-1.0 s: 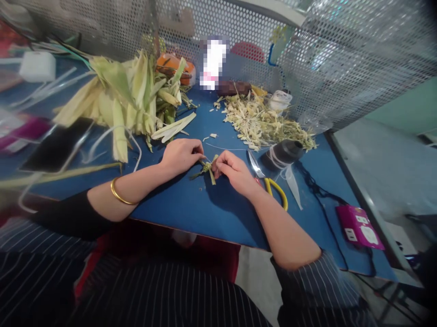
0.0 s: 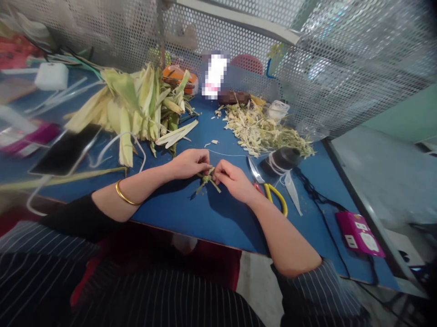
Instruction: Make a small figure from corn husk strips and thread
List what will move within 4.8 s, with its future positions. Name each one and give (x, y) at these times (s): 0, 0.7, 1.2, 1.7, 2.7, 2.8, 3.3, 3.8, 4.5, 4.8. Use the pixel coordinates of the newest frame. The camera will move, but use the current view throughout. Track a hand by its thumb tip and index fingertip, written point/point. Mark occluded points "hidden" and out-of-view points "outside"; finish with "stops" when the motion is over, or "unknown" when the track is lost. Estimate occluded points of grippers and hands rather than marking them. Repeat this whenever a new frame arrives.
left hand: (211, 167)/(207, 169) (213, 171)/(217, 170) (217, 170)/(214, 173) (216, 165)/(214, 172) (211, 170)/(214, 170) (210, 168)/(214, 169) (207, 164)/(210, 165) (215, 163)/(216, 166) (215, 164)/(217, 166) (210, 160)/(212, 163)
right hand: (217, 174)/(219, 178) (217, 168)/(218, 171) (221, 165)/(216, 158) (220, 167)/(219, 170) (218, 172)/(211, 159) (218, 172)/(212, 159) (218, 171)/(211, 160) (219, 169)/(215, 160) (220, 168)/(220, 169) (221, 172)/(220, 173)

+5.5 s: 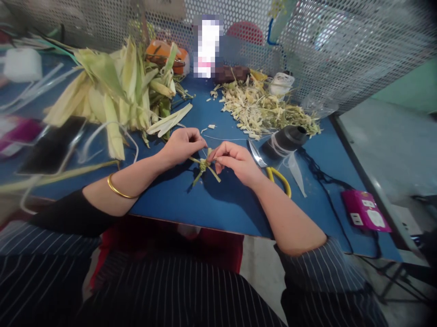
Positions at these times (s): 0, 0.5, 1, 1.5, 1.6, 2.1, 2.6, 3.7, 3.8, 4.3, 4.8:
small corn husk figure: (204, 165) (200, 164) (206, 162) (211, 157) (218, 146) (214, 148) (209, 150) (202, 138) (202, 139) (198, 133) (202, 136)
scissors with red and yellow handles: (264, 166) (264, 166) (264, 166) (264, 166) (264, 166) (264, 166) (264, 166) (275, 165) (269, 166) (234, 170) (228, 163)
left hand: (204, 145)/(198, 149) (210, 137)/(201, 147) (213, 142)/(205, 149) (206, 127)/(207, 133) (213, 130)/(212, 135) (222, 150)/(219, 151) (218, 148)/(214, 155) (209, 138)/(206, 143) (209, 138)/(205, 143) (204, 131)/(201, 137) (208, 134)/(206, 141)
right hand: (216, 159)/(218, 162) (213, 158)/(213, 160) (214, 154)/(214, 156) (219, 148)/(218, 149) (227, 142)/(225, 142) (230, 139)/(228, 140) (224, 143)/(224, 145) (271, 185)/(274, 163) (263, 188)/(261, 167) (233, 188)/(231, 176) (225, 178)/(223, 170)

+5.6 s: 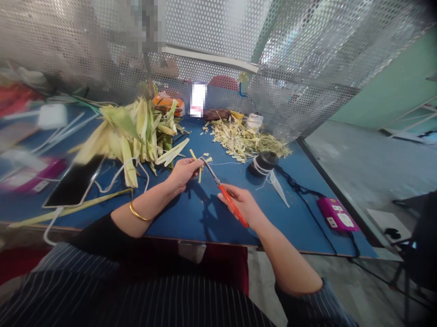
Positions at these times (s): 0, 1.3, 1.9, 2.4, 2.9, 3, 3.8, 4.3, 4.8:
small corn husk figure: (200, 163) (199, 164) (193, 157) (194, 150) (194, 153) (195, 154) (212, 166) (215, 172) (215, 172)
scissors with red and yellow handles: (220, 185) (217, 183) (236, 175) (225, 165) (210, 156) (217, 153) (233, 153) (230, 157) (232, 157)
left hand: (205, 162)/(204, 168) (205, 163)/(204, 167) (194, 152)/(196, 152) (194, 148)/(192, 151) (194, 151)/(193, 153) (195, 152)/(195, 154) (215, 166)/(210, 168) (216, 174)/(214, 173) (218, 174)/(214, 172)
right hand: (217, 195)/(217, 194) (212, 193)/(216, 197) (235, 189)/(233, 184) (223, 171)/(222, 172) (210, 158)/(213, 162) (214, 153)/(217, 159) (220, 164)/(226, 154) (218, 168)/(223, 161) (219, 167)/(226, 158)

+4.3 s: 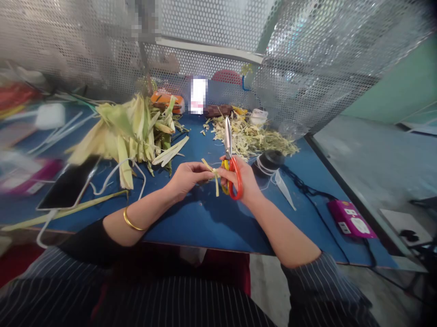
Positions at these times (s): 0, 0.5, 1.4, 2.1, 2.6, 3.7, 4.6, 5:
small corn husk figure: (214, 173) (214, 172) (212, 169) (219, 169) (202, 160) (196, 153) stops
scissors with red and yellow handles: (229, 157) (232, 157) (237, 154) (243, 156) (237, 156) (233, 173) (232, 173) (235, 167)
left hand: (215, 175)/(213, 173) (217, 175)/(213, 173) (215, 168)/(219, 167) (215, 169)/(216, 169) (207, 161)/(206, 162) (201, 155)/(200, 159) (200, 154)/(202, 154) (199, 153)/(199, 152)
right hand: (216, 169)/(222, 160) (218, 168)/(227, 158) (224, 164)/(231, 155) (228, 164)/(235, 156) (229, 168)/(229, 158) (228, 185)/(226, 172) (231, 183)/(227, 170) (231, 179)/(231, 168)

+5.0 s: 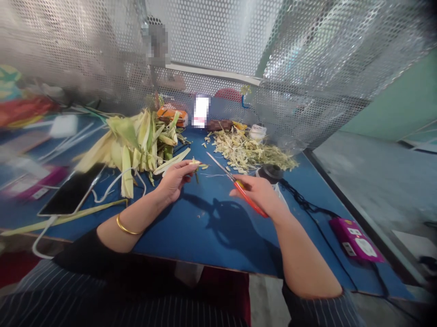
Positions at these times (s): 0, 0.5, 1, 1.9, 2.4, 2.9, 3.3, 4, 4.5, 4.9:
small corn husk figure: (195, 165) (197, 165) (210, 185) (215, 182) (203, 170) (201, 168) (202, 169) (201, 169) (200, 167) (197, 167)
scissors with red and yellow handles: (234, 180) (232, 178) (224, 181) (232, 175) (242, 174) (234, 185) (234, 186) (233, 185) (237, 181) (217, 194)
left hand: (199, 165)/(199, 163) (196, 161)/(195, 162) (212, 179)/(206, 178) (215, 185)/(214, 182) (203, 170)/(203, 172) (202, 167)/(199, 169) (202, 169)/(200, 170) (202, 167)/(201, 169) (198, 164)/(199, 166) (198, 165)/(196, 167)
right hand: (229, 192)/(230, 180) (227, 195)/(226, 181) (218, 192)/(221, 174) (218, 187)/(221, 178) (232, 189)/(234, 172) (229, 200)/(230, 181) (228, 198)/(229, 182) (228, 199)/(229, 185) (230, 189)/(235, 182) (224, 202)/(223, 189)

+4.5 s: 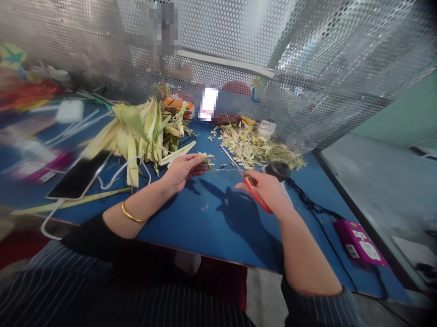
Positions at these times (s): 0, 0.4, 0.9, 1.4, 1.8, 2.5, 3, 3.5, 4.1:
small corn husk figure: (206, 160) (204, 160) (215, 171) (216, 176) hidden hidden hidden hidden hidden
scissors with red and yellow handles: (244, 176) (222, 188) (217, 190) stops
long white thread: (228, 170) (228, 170) (228, 170) (228, 170) (228, 170) (221, 161) (218, 165) hidden hidden
left hand: (205, 157)/(206, 159) (204, 158)/(203, 160) (218, 172)/(215, 174) (214, 167)/(213, 169) (213, 169)/(210, 166) (212, 170)/(212, 168) (212, 171)/(211, 168) (209, 169)/(210, 167) (213, 172)/(213, 171)
right hand: (236, 184)/(241, 178) (229, 196)/(228, 184) (216, 179)/(218, 187) (221, 180)/(223, 187) (256, 143)/(254, 144) (232, 161)/(230, 162) (262, 136)/(262, 133) (217, 165)/(215, 166) (268, 172)/(276, 169)

